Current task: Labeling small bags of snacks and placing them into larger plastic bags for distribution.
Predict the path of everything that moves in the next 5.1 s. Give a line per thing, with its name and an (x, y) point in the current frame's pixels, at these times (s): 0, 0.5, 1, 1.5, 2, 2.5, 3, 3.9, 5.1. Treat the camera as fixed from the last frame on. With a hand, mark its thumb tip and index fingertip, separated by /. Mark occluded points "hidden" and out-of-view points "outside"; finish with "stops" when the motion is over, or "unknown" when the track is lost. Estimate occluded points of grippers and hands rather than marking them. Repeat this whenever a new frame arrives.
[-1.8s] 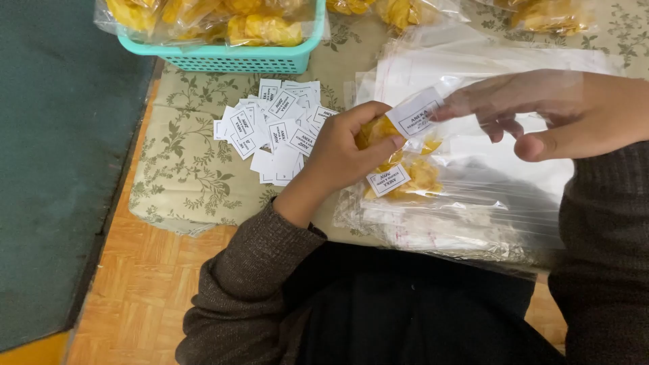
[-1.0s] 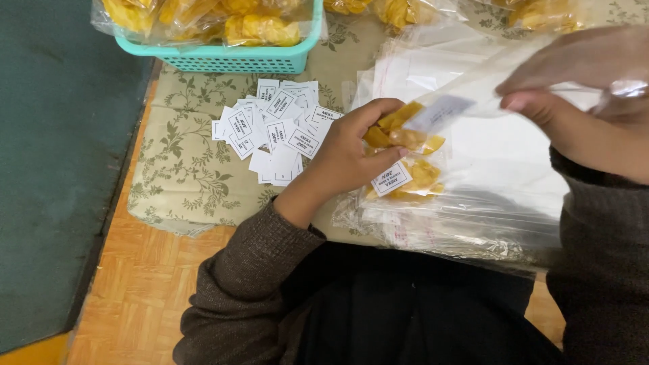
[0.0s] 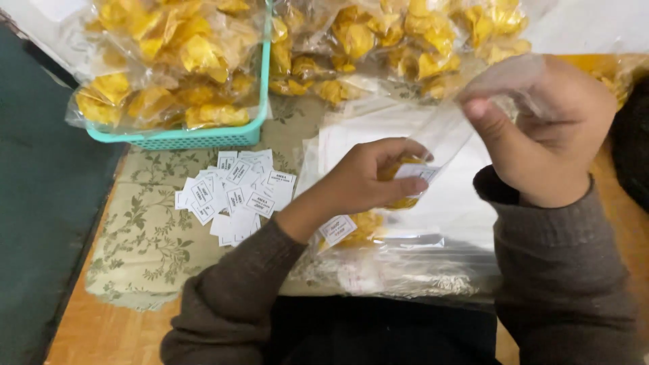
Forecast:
small labeled bag of yellow chips: (414, 174) (390, 169) (376, 162) (378, 155) (392, 162) (401, 141) (388, 127) (575, 128) (508, 188)
large clear plastic bag: (421, 225) (421, 225) (421, 225) (421, 225) (421, 225) (421, 225) (421, 225) (425, 235) (439, 226)
left hand: (420, 186)/(425, 157) (382, 153)/(400, 142) (365, 141)/(371, 139) (371, 143)/(375, 141) (383, 167)/(373, 103) (370, 136)/(368, 127) (378, 143)/(373, 118) (473, 209)/(476, 210) (481, 148)/(479, 163)
right hand: (467, 105)/(480, 98) (408, 116)/(405, 127) (408, 101)/(414, 121) (367, 165)/(366, 120) (401, 130)/(401, 131) (414, 126)/(405, 102) (398, 117)/(399, 103) (583, 136)/(577, 129) (523, 184)/(516, 181)

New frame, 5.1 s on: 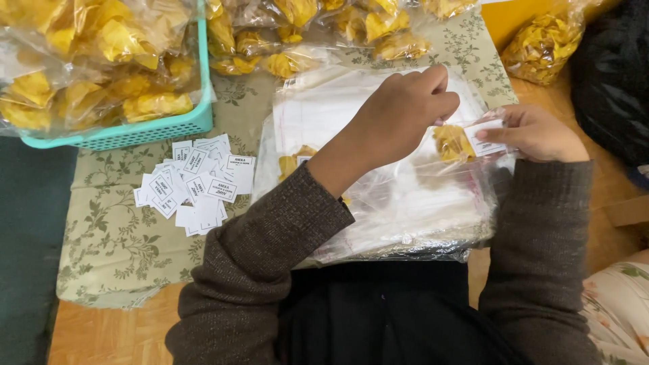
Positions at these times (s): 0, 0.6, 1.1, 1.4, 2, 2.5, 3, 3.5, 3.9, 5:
small labeled bag of yellow chips: (467, 142) (404, 146) (363, 145) (368, 146) (372, 141) (377, 143) (362, 140) (354, 147) (348, 144) (343, 143)
large clear plastic bag: (406, 188) (385, 164) (380, 184) (387, 184) (380, 172) (373, 176) (378, 173) (371, 173) (367, 174) (369, 166)
left hand: (428, 105)/(426, 120) (501, 159)/(490, 174) (481, 191)/(503, 202) (368, 182)/(345, 128) (345, 184)/(319, 126) (348, 184)/(319, 127) (348, 187)/(323, 127) (351, 190)/(321, 128) (351, 192)/(328, 132) (348, 173)/(335, 129)
right hand: (480, 136)/(474, 134) (452, 139)/(451, 127) (405, 137)/(402, 138) (393, 145)/(374, 151) (424, 160)/(394, 127) (402, 136)/(373, 133) (393, 137)/(385, 138) (367, 151)/(368, 138) (364, 147)/(365, 140) (384, 136)/(375, 130)

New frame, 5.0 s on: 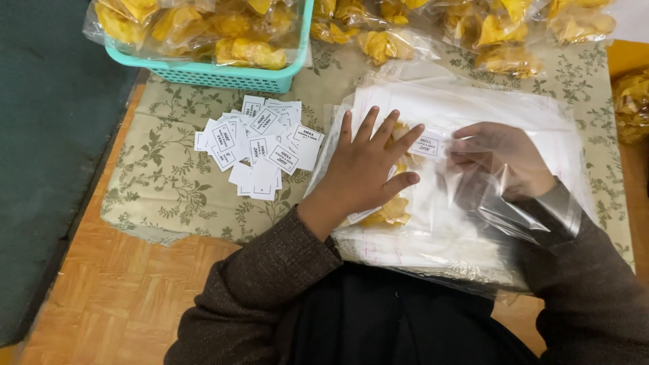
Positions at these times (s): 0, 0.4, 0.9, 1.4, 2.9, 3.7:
small labeled bag of yellow chips: (414, 142) (401, 135) (395, 127) (379, 140) hidden (372, 130)
large clear plastic bag: (451, 177) (450, 175) (449, 173) (440, 172) stops
left hand: (419, 177)/(420, 126) (420, 187)/(423, 136) (422, 185)/(418, 132) (392, 169)/(391, 116) (396, 188)/(403, 138) (365, 130)/(335, 123)
right hand: (463, 149)/(454, 139) (453, 167)/(442, 153) (440, 188)/(437, 176) (424, 190)/(405, 145) (428, 139)/(403, 138) (421, 145)/(392, 140)

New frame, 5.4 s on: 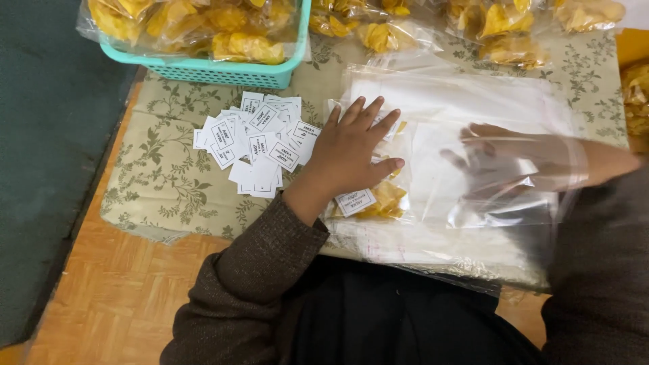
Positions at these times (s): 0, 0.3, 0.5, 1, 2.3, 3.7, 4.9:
large clear plastic bag: (454, 167) (469, 185) stops
left hand: (402, 162)/(396, 110) (406, 153)/(397, 105) (417, 150)/(411, 107) (422, 164)/(420, 124) (407, 164)/(407, 124) (410, 186)/(412, 129) (434, 182)/(440, 141)
right hand: (487, 148)/(479, 155) outside/(619, 92) (632, 106)/(607, 86) (501, 142)/(493, 131) (534, 127)/(517, 123) (623, 50)/(616, 70) (464, 179)/(489, 179)

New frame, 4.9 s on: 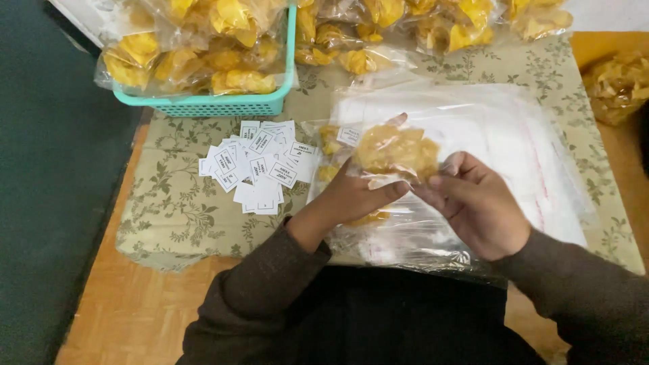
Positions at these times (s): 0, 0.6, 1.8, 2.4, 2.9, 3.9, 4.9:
small clear bag of yellow chips: (398, 154) (381, 187) (381, 166) (384, 172) (341, 138) (261, 111) (327, 127)
white printed paper label: hidden hidden hidden hidden hidden (298, 128) (472, 70)
left hand: (407, 185)/(410, 149) (391, 172)/(406, 162) (371, 174)/(380, 135) (406, 184)/(399, 146) (359, 150)/(361, 129) (277, 96)/(270, 78) (346, 138)/(331, 107)
right hand: (435, 180)/(456, 178) (450, 210)/(448, 179) (513, 129)/(512, 124) (501, 205)/(477, 121) unknown

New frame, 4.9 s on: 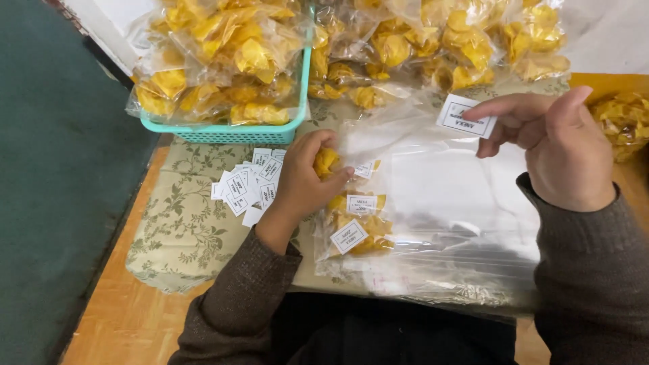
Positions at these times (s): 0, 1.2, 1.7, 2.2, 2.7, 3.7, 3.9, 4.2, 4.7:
small clear bag of yellow chips: (333, 160) (346, 175) (353, 170) (361, 179) (372, 196) (369, 175) (376, 178) (381, 182) (379, 185)
white printed paper label: (467, 116) (388, 171) (392, 167) (401, 171) (403, 180) (395, 162) (402, 161) (406, 157) (412, 163)
left hand: (350, 170)/(337, 141) (362, 187)/(352, 152) (358, 180)/(358, 148) (372, 193)/(365, 174) (384, 221)/(386, 194) (380, 184)/(374, 164) (387, 188)/(381, 164) (386, 180)/(384, 163) (386, 182)/(388, 169)
right hand: (577, 91)/(472, 118) (461, 164)/(390, 176) (486, 162)/(402, 170) (499, 202)/(423, 173) (520, 215)/(443, 172) (405, 176)/(409, 155) (408, 164)/(414, 161) (421, 158)/(421, 163) (405, 175)/(404, 172)

